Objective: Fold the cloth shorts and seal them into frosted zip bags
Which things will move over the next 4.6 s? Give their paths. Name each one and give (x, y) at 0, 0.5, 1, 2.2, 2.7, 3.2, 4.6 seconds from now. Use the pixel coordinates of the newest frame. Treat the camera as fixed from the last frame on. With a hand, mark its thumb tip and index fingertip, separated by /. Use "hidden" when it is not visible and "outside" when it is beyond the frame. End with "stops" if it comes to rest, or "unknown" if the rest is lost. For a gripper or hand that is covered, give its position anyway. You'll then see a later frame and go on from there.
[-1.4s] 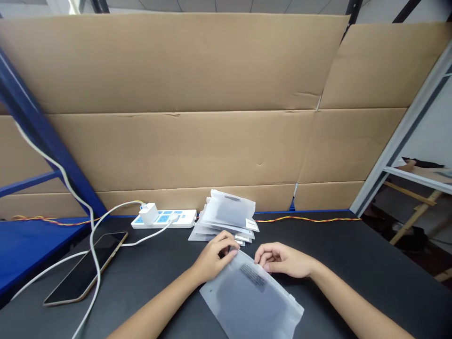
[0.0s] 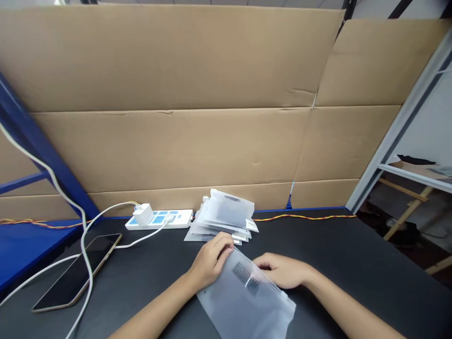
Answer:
frosted zip bag: (246, 297) (250, 294) (276, 304) (143, 285) (135, 274) stops
navy cloth shorts: hidden (255, 253) (259, 266) (285, 292) (274, 301) (262, 310) (253, 309)
frosted zip bag: (230, 210) (247, 214) (251, 216) stops
left hand: (230, 247)/(233, 252) (241, 256)/(245, 247) (247, 313)/(253, 256) (145, 321)/(154, 290) unknown
right hand: (251, 280)/(255, 290) (264, 255)/(269, 252) (274, 272)/(274, 256) (286, 269)/(286, 267) unknown

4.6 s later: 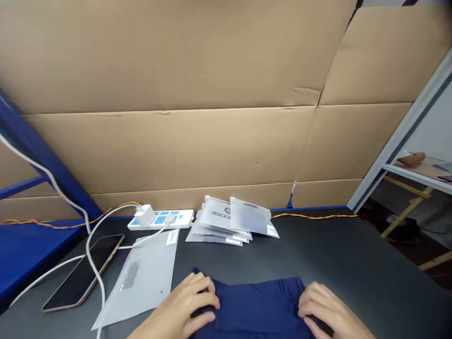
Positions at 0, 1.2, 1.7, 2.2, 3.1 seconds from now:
navy cloth shorts: (254, 309) (251, 292) stops
left hand: (216, 309)/(219, 309) (213, 252)/(217, 256) (214, 257)/(218, 261) stops

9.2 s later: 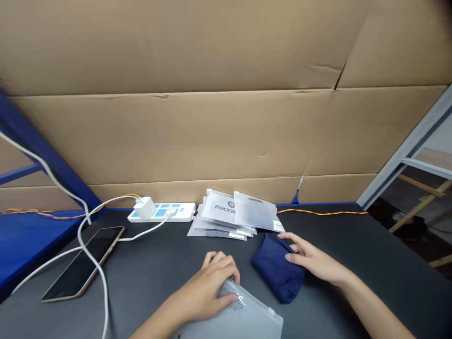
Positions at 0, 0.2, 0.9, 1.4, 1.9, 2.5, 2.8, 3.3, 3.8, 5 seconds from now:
frosted zip bag: (237, 318) (240, 320) (241, 318) (246, 318) (255, 319) (263, 329) (268, 334) (265, 334) outside (262, 331)
navy cloth shorts: (279, 266) (275, 268) (261, 264) (259, 282) (259, 280) (259, 292) (259, 299) (259, 295) (266, 306) (268, 297)
left hand: (233, 300)/(238, 289) (237, 297)/(236, 295) (242, 287)/(238, 282) (251, 309)/(234, 289) (236, 293)/(240, 259) (239, 310)/(244, 272) (244, 321)/(248, 286) (243, 306)/(240, 305) (245, 304)/(246, 310) (235, 301)/(228, 305)
right hand: (286, 254)/(279, 239) (283, 256)/(276, 238) (268, 268)/(265, 255) (269, 292)/(253, 263) (272, 287)/(254, 257) (271, 297)/(257, 281) (268, 310)/(263, 309) (264, 270)/(263, 290) (266, 278)/(255, 300) (269, 281)/(256, 284)

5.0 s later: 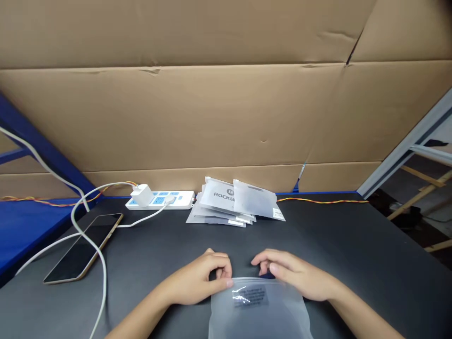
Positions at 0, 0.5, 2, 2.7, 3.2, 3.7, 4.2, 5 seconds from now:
frosted zip bag: (259, 311) (257, 306) (212, 308) (247, 262) (241, 208) (238, 196) stops
left hand: (233, 283)/(226, 287) (233, 277)/(224, 282) (229, 266)/(230, 271) (212, 251)/(206, 250) (204, 240)/(211, 251) (234, 256)/(230, 255) (237, 246)/(234, 248) (237, 246)/(235, 248)
right hand: (267, 265)/(254, 267) (267, 268)/(265, 266) (226, 271)/(224, 260) (269, 228)/(271, 218) (262, 220)/(239, 198) (249, 203)/(245, 190) (283, 195)/(279, 197) (283, 199)/(279, 198)

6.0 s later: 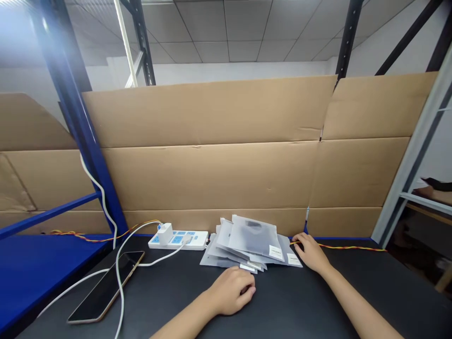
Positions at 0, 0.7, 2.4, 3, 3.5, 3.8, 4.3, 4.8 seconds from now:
frosted zip bag: (255, 237) (255, 237) (269, 328) (261, 327) (251, 330) (253, 332) (251, 333) (247, 334)
left hand: (253, 291)/(250, 295) (253, 290)/(251, 295) (246, 273)/(246, 288) (239, 270)/(239, 279) (234, 261)/(235, 270) stops
right hand: (296, 244)/(292, 243) (296, 244)/(293, 243) outside (268, 292)/(276, 300) (267, 306)/(261, 302) (266, 298)/(261, 291) (268, 312)/(264, 301) (271, 332)/(258, 299)

